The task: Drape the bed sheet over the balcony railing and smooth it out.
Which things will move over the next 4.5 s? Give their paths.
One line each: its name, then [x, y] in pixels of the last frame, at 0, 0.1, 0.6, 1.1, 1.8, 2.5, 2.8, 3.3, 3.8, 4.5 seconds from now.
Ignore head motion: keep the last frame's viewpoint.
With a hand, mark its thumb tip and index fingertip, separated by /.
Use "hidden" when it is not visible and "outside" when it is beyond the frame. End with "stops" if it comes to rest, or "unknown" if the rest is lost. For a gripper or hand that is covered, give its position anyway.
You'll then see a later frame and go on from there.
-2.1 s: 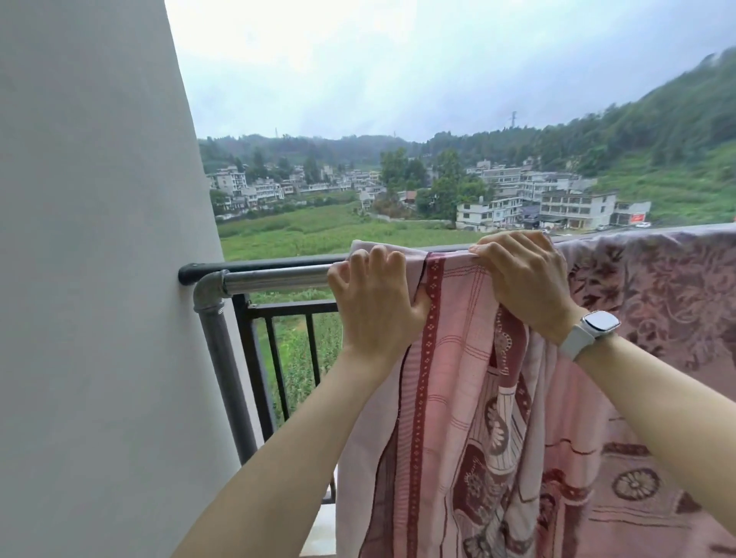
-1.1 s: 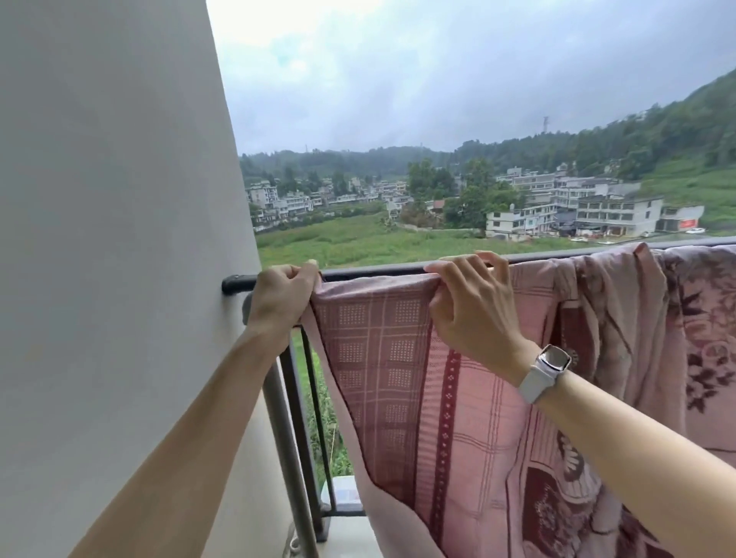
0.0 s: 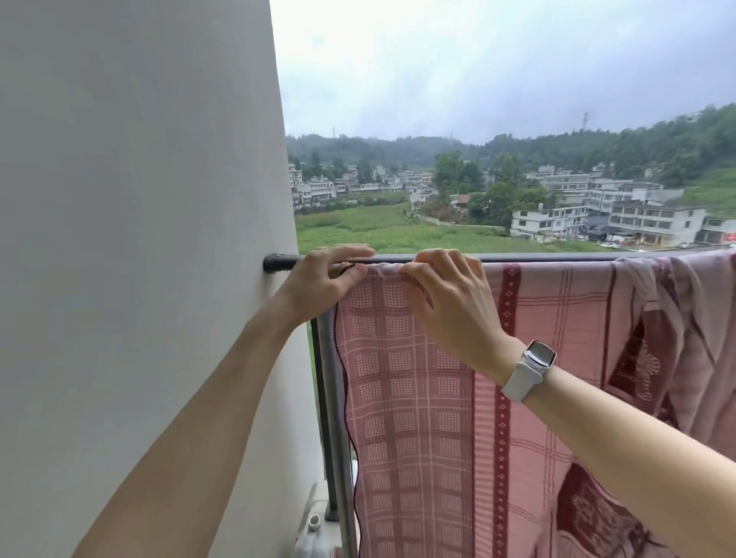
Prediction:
pink patterned bed sheet: [541, 426] [539, 426] [505, 415] [492, 415] [497, 415] [540, 364] [559, 382] [536, 351] [492, 410] [488, 422]
left hand: [366, 268]/[376, 252] [367, 268]/[382, 264] [346, 258]/[361, 266] [346, 261]/[361, 265] [341, 243]/[342, 259] [373, 268]/[355, 252] [371, 265]/[361, 262] [306, 230]/[313, 240] [285, 248]/[293, 244] [307, 258]/[328, 274]
right hand: [404, 277]/[403, 271] [406, 277]/[405, 272] [411, 279]/[406, 267] [405, 277]/[402, 266] [409, 271]/[406, 270] [416, 321]/[408, 318] [418, 325]/[410, 325] [387, 283]/[381, 282] [388, 273]/[388, 257] [385, 268]/[389, 271]

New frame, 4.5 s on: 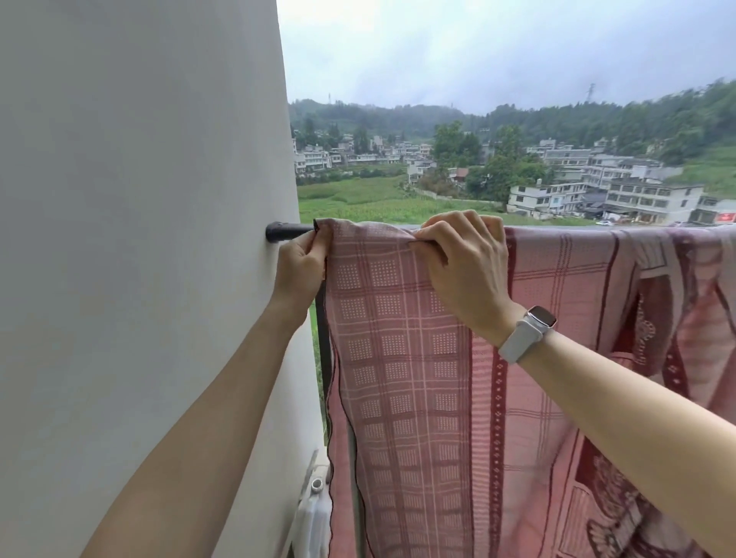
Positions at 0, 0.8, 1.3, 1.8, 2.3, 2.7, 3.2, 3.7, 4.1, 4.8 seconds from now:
pink patterned bed sheet: [523, 397] [552, 393] [573, 444] [712, 382] outside outside outside outside outside outside
left hand: [328, 221]/[350, 240] [319, 312]/[318, 347] [420, 262]/[406, 222] [615, 231]/[584, 243] outside/[713, 243] outside outside outside outside outside
right hand: [415, 233]/[419, 237] [468, 354]/[463, 321] [515, 315]/[498, 289] outside outside outside outside outside outside outside

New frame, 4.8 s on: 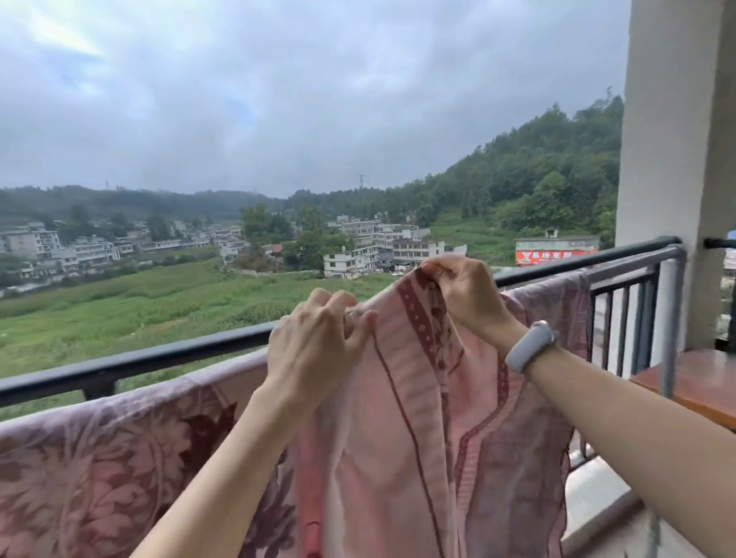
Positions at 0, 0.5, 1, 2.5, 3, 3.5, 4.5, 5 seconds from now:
pink patterned bed sheet: [345, 443] [499, 399] [579, 357] [715, 310] [695, 316] [725, 303] [695, 325] [690, 339]
left hand: [375, 304]/[357, 295] [509, 267]/[491, 285] [621, 268]/[598, 259] [684, 287]/[680, 283] [684, 317]/[681, 316] [723, 330]/[731, 333] outside [719, 380]/[730, 379]
right hand: [427, 264]/[418, 265] [555, 267]/[543, 270] [647, 269]/[628, 251] [667, 269]/[669, 265] [655, 306]/[648, 315] [652, 294]/[660, 294] [648, 330]/[647, 336] [647, 350]/[646, 353]

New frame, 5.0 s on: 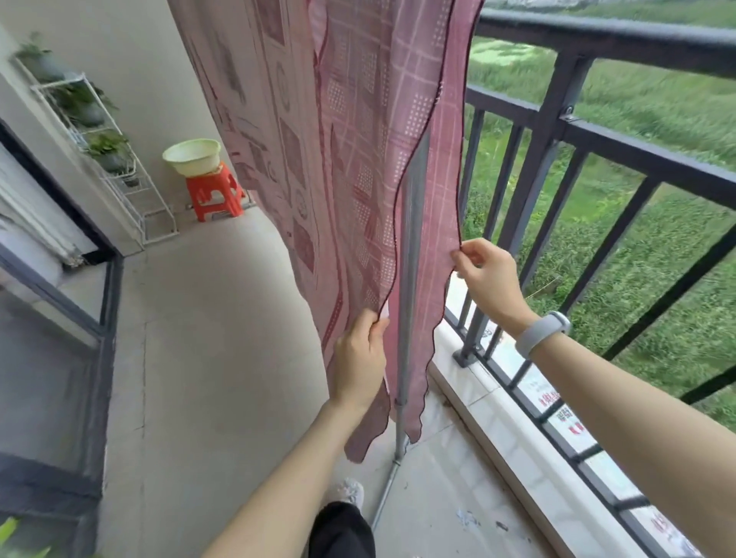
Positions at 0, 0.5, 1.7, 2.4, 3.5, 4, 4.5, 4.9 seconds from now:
pink patterned bed sheet: [333, 173] [345, 180] [344, 152] [247, 111] [257, 65] [226, 67] [212, 84] [211, 64]
left hand: [380, 319]/[379, 334] [427, 308]/[419, 328] [375, 301]/[379, 283] outside outside outside [223, 12]/[229, 14] outside
right hand: [453, 250]/[453, 254] [457, 266]/[455, 268] [444, 284]/[447, 291] outside outside outside [251, 18]/[250, 9] outside

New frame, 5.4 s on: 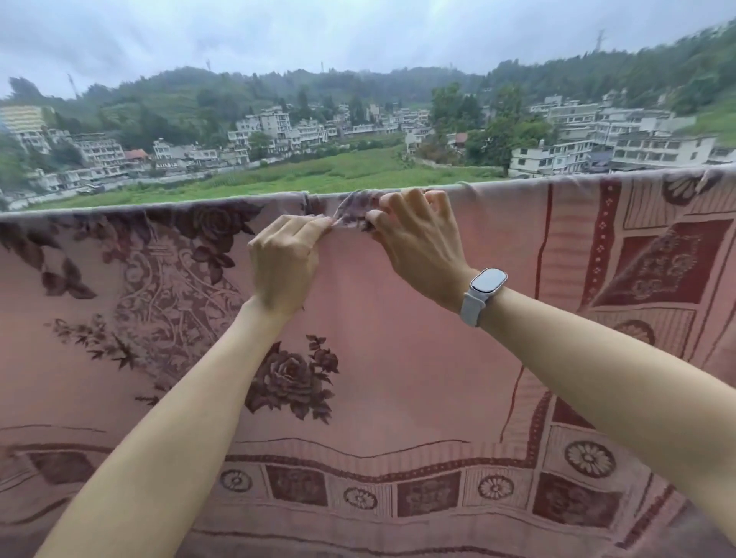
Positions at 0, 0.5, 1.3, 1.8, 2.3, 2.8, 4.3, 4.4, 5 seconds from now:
pink patterned bed sheet: [333, 374] [244, 367] [213, 324] [152, 320] [88, 334] [62, 342] outside outside outside
left hand: [316, 226]/[330, 222] [198, 231]/[194, 194] [132, 193]/[137, 185] [113, 181]/[120, 190] [36, 229]/[42, 213] outside/[9, 269] outside outside outside
right hand: [385, 227]/[380, 213] [338, 247]/[333, 224] [232, 224]/[233, 198] [171, 214]/[171, 188] [122, 250]/[105, 210] [101, 274]/[104, 259] outside outside outside

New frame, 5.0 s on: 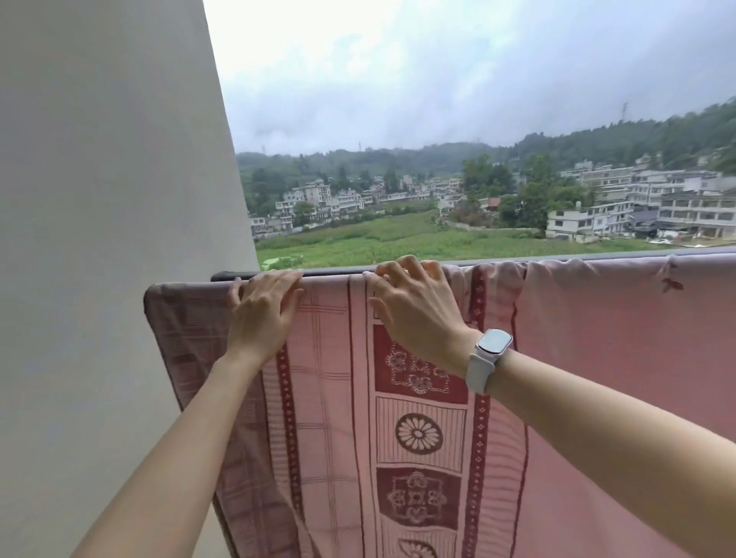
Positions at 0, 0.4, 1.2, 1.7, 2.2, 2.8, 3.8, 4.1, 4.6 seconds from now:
pink patterned bed sheet: [471, 420] [350, 403] [306, 439] [270, 449] [292, 439] [281, 445] [260, 405] [259, 414] [222, 446]
left hand: [300, 291]/[300, 272] [182, 297]/[201, 275] [135, 318]/[120, 309] [95, 324]/[110, 332] [177, 482]/[181, 465] [152, 547]/[161, 542] [156, 442]/[156, 451] [143, 431]/[174, 423] [129, 329]/[153, 328]
right hand: [376, 305]/[373, 280] [275, 285]/[278, 279] [237, 326]/[222, 296] [234, 344]/[215, 314] [184, 433]/[182, 407] [186, 445]/[183, 434] [152, 473]/[166, 470] [161, 503]/[163, 473] [168, 337]/[160, 318]

